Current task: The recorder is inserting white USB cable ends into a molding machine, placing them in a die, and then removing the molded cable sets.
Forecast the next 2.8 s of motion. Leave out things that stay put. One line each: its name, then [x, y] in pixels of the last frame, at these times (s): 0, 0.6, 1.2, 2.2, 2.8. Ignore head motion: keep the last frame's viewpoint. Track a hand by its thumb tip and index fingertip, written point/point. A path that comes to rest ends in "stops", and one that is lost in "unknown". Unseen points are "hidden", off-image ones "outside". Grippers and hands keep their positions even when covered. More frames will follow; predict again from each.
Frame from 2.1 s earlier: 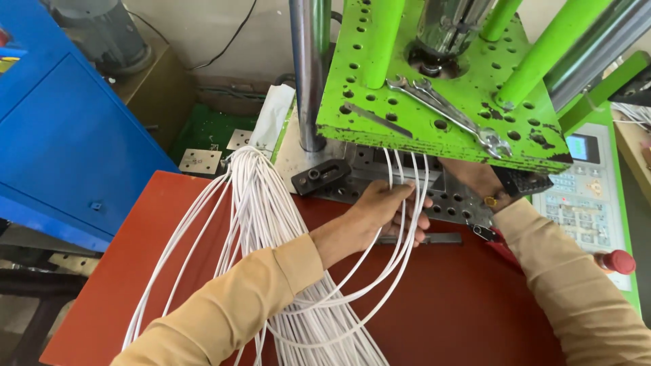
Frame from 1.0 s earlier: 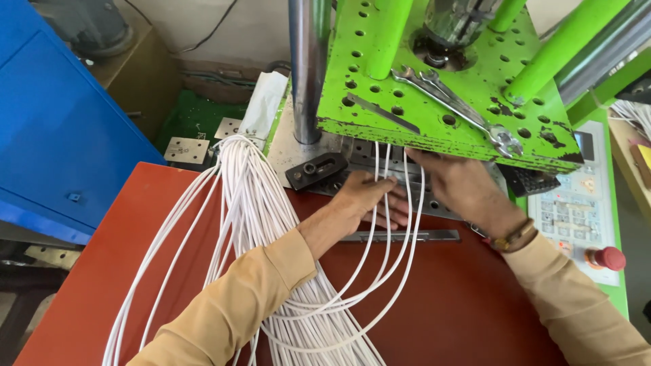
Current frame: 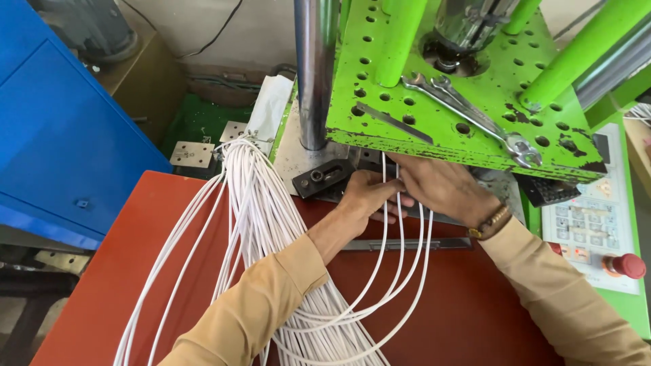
right hand: [406, 169]/[392, 153] [445, 126]/[437, 121] [442, 124]/[431, 114] [444, 125]/[431, 114] [439, 127]/[433, 123]

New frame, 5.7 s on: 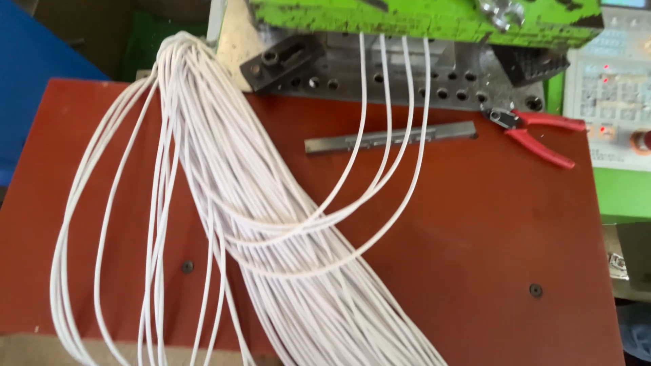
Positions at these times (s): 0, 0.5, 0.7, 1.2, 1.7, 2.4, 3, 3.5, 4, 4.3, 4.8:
set of four white USB cables: hidden hidden hidden hidden outside [421, 365] outside outside outside outside outside

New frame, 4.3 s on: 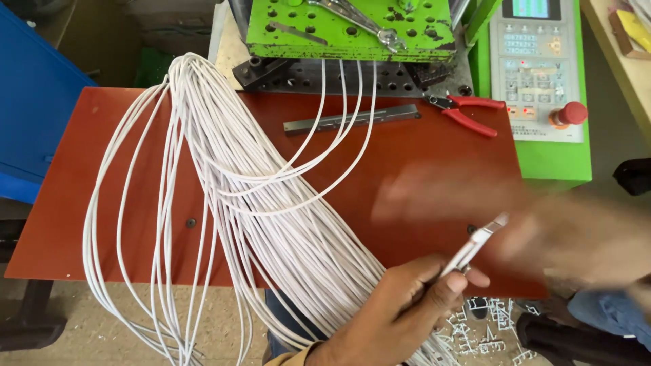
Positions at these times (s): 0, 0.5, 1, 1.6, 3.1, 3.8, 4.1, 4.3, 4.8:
slotted metal cable holder bar: [351, 119] [351, 119] [351, 119] [354, 121] [378, 164] stops
set of four white USB cables: [432, 285] [396, 265] [408, 216] [419, 202] [439, 211] stops
left hand: [465, 282]/[479, 292] [398, 178]/[433, 196] [387, 75]/[415, 104] [387, 118]/[396, 112] [362, 185]/[361, 162] stops
right hand: [499, 224]/[418, 175] [511, 170]/[421, 97] [407, 182]/[390, 162] [422, 157]/[415, 144] [407, 161]/[406, 144] [415, 160]/[411, 146] [422, 154]/[418, 138] [421, 156]/[422, 144] [417, 156]/[417, 148]

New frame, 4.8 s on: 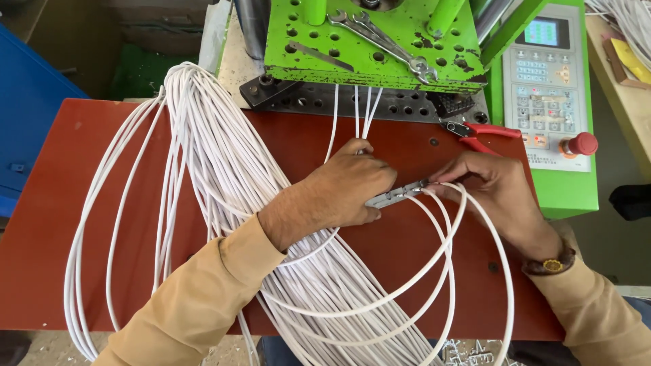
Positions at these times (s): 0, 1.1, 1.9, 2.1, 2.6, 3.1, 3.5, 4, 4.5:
slotted metal cable holder bar: [395, 195] [396, 194] [409, 182] [410, 185] [409, 189] stops
set of four white USB cables: [458, 254] [454, 257] [434, 261] [433, 264] stops
left hand: [374, 219]/[376, 194] [368, 216]/[372, 195] [382, 208]/[378, 182] [382, 209]/[377, 186] [374, 197]/[373, 185] [374, 193]/[377, 183] [380, 201]/[377, 184] stops
right hand: [439, 191]/[439, 181] [452, 180]/[454, 170] [453, 189]/[448, 173] [449, 195]/[441, 175] [436, 204]/[430, 181] [439, 220]/[404, 207] [436, 212]/[410, 193] [439, 211]/[413, 189] [444, 201]/[419, 184]

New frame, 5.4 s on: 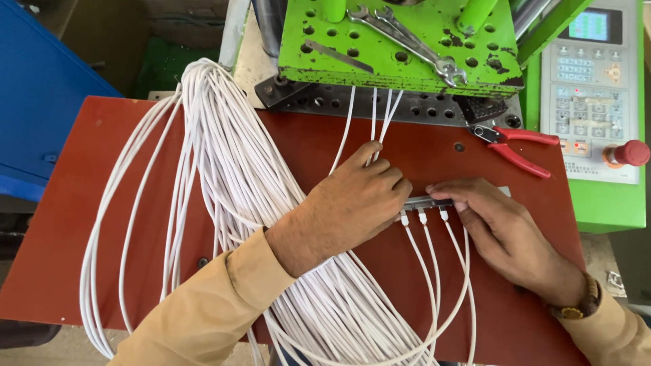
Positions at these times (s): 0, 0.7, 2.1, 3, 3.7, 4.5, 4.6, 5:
slotted metal cable holder bar: [423, 201] [426, 202] [433, 207] [431, 214] stops
slotted metal cable holder bar: hidden hidden hidden hidden [385, 30] [380, 114] [379, 124] [376, 167]
set of four white USB cables: [374, 140] [374, 140] [374, 140] [374, 140] [377, 143] [366, 204] [311, 234] hidden
left hand: [394, 212]/[388, 195] [394, 210]/[387, 195] [393, 217]/[388, 198] [395, 226]/[388, 209] [392, 130]/[338, 77] [362, 211]/[365, 246] [274, 261]/[282, 275] unknown
right hand: [460, 208]/[437, 193] [457, 211]/[437, 196] [471, 190]/[457, 167] [376, 30]/[386, 31] [452, 62]/[456, 59] [440, 44]/[439, 30] [437, 59]/[439, 52] [444, 168]/[442, 157]

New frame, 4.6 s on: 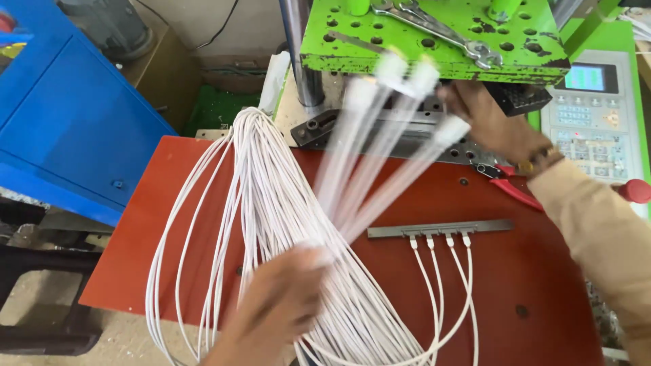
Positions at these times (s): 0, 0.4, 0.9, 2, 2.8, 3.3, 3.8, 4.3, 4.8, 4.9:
slotted metal cable holder bar: [439, 229] [439, 229] [425, 208] [427, 229] [425, 232] [423, 226] [427, 212] [422, 208] [425, 194] [422, 171]
slotted metal cable holder bar: [393, 150] [390, 186] stops
set of four white USB cables: [453, 295] [453, 295] [444, 285] [441, 296] [440, 299] [445, 294] [443, 285] [441, 280] [436, 265] [434, 242]
right hand: [446, 99]/[448, 93] [451, 189]/[450, 180] [486, 223]/[464, 194] [609, 364]/[583, 327] [525, 243]/[527, 231] [460, 251]/[457, 232] [459, 254]/[446, 231] [474, 231]/[452, 198] [478, 211]/[461, 186] [474, 187]/[457, 163]

